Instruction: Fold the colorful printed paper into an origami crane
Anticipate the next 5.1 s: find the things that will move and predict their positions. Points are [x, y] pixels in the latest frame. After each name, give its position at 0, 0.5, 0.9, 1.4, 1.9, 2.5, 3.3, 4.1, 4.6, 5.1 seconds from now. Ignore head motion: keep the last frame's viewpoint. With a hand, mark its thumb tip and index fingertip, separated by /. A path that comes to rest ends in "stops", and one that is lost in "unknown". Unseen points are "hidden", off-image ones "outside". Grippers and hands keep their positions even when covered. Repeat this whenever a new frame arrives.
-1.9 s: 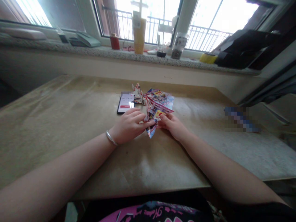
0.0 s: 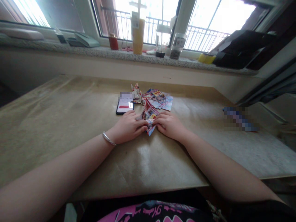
folded colorful printed paper: [150, 119] [150, 120] [150, 120] [151, 122] [149, 122] [151, 120] [151, 118] [151, 119] [157, 122] [159, 122]
left hand: [147, 128]/[148, 125] [146, 126]/[150, 127] [145, 126]/[151, 127] [144, 125]/[149, 107] [144, 125]/[150, 109] [146, 123]/[142, 100] [149, 127]/[149, 105] [147, 127]/[151, 112] [146, 130]/[154, 128] [146, 130]/[154, 128]
right hand: [157, 125]/[153, 125] [157, 122]/[156, 122] [157, 120]/[159, 121] [155, 121]/[156, 115] [156, 121]/[155, 117] [156, 119]/[158, 115] [155, 119]/[156, 112] [159, 116]/[156, 113] [159, 117]/[157, 110] [162, 114]/[158, 107]

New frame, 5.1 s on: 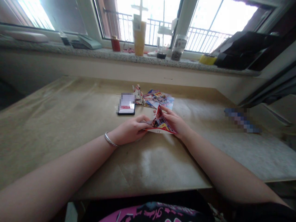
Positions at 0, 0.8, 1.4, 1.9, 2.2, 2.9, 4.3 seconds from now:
folded colorful printed paper: [160, 123] [159, 121] [159, 121] [157, 126] [158, 124] [156, 120] [154, 114]
left hand: [147, 130]/[155, 128] [147, 126]/[150, 123] [144, 126]/[146, 123] [143, 127]/[146, 123] [146, 126]/[144, 120] [147, 123]/[143, 101] [144, 117]/[145, 111]
right hand: [163, 115]/[159, 107] [163, 117]/[161, 110] [166, 110]/[162, 108] [165, 119]/[157, 112] [169, 119]/[159, 108] [162, 118]/[153, 113] [164, 113]/[165, 106]

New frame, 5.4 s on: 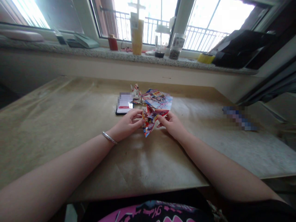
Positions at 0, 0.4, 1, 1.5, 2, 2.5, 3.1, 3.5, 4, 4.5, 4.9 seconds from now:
folded colorful printed paper: [151, 120] [150, 121] [150, 121] [148, 114] [149, 115] [152, 114] [148, 114] [147, 116] [147, 114] stops
left hand: [146, 121]/[148, 116] [148, 120]/[148, 113] [148, 119]/[142, 115] [142, 112]/[136, 111] [144, 115]/[139, 109] [147, 119]/[144, 112] [144, 115]/[139, 110] [145, 115]/[139, 111] [146, 117]/[145, 114] [144, 118]/[144, 115] [146, 118]/[146, 114]
right hand: [156, 117]/[155, 112] [154, 119]/[153, 114] [154, 116]/[156, 112] [160, 112]/[163, 106] [158, 114]/[161, 110] [158, 113]/[160, 110] [160, 117]/[161, 106] [156, 119]/[154, 116] [154, 121]/[153, 116] [154, 118]/[155, 116] [153, 123]/[153, 115]

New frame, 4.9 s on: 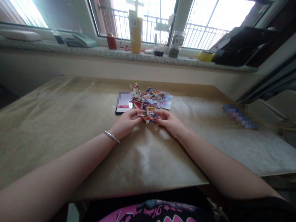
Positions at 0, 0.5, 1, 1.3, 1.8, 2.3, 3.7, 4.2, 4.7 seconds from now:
left hand: [146, 117]/[146, 113] [147, 118]/[147, 113] [146, 116]/[140, 101] [146, 118]/[136, 95] [147, 126]/[146, 117] [147, 126]/[146, 118] [143, 124]/[140, 121] [146, 115]/[144, 110] [145, 116]/[145, 114]
right hand: [153, 122]/[153, 114] [153, 119]/[154, 110] [154, 117]/[155, 117] [154, 119]/[155, 117] [155, 118]/[155, 118] [155, 116]/[156, 116] [151, 120]/[153, 120] [154, 116]/[156, 117] [155, 116]/[156, 117]

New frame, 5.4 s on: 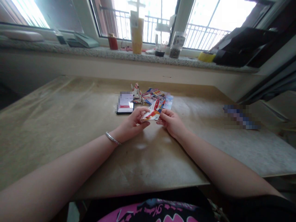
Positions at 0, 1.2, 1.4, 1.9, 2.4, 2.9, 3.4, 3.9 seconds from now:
folded colorful printed paper: [153, 113] [153, 114] [152, 117] [153, 119] stops
left hand: [150, 124]/[149, 113] [146, 126]/[150, 112] [147, 124]/[150, 117] [147, 128]/[150, 119] [142, 126]/[145, 129] [140, 126]/[147, 128] [142, 125]/[144, 126] [140, 124]/[144, 125]
right hand: [159, 113]/[158, 114] [153, 122]/[156, 105] [155, 120]/[153, 114] [160, 122]/[155, 120] [162, 122]/[161, 121] [162, 122]/[162, 122] [161, 124]/[160, 122] [160, 124]/[160, 124]

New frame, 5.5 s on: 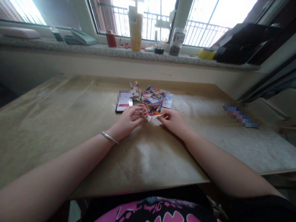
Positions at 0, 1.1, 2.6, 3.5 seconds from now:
left hand: [145, 120]/[144, 110] [147, 116]/[147, 112] [143, 114]/[142, 114] [143, 114]/[141, 107]

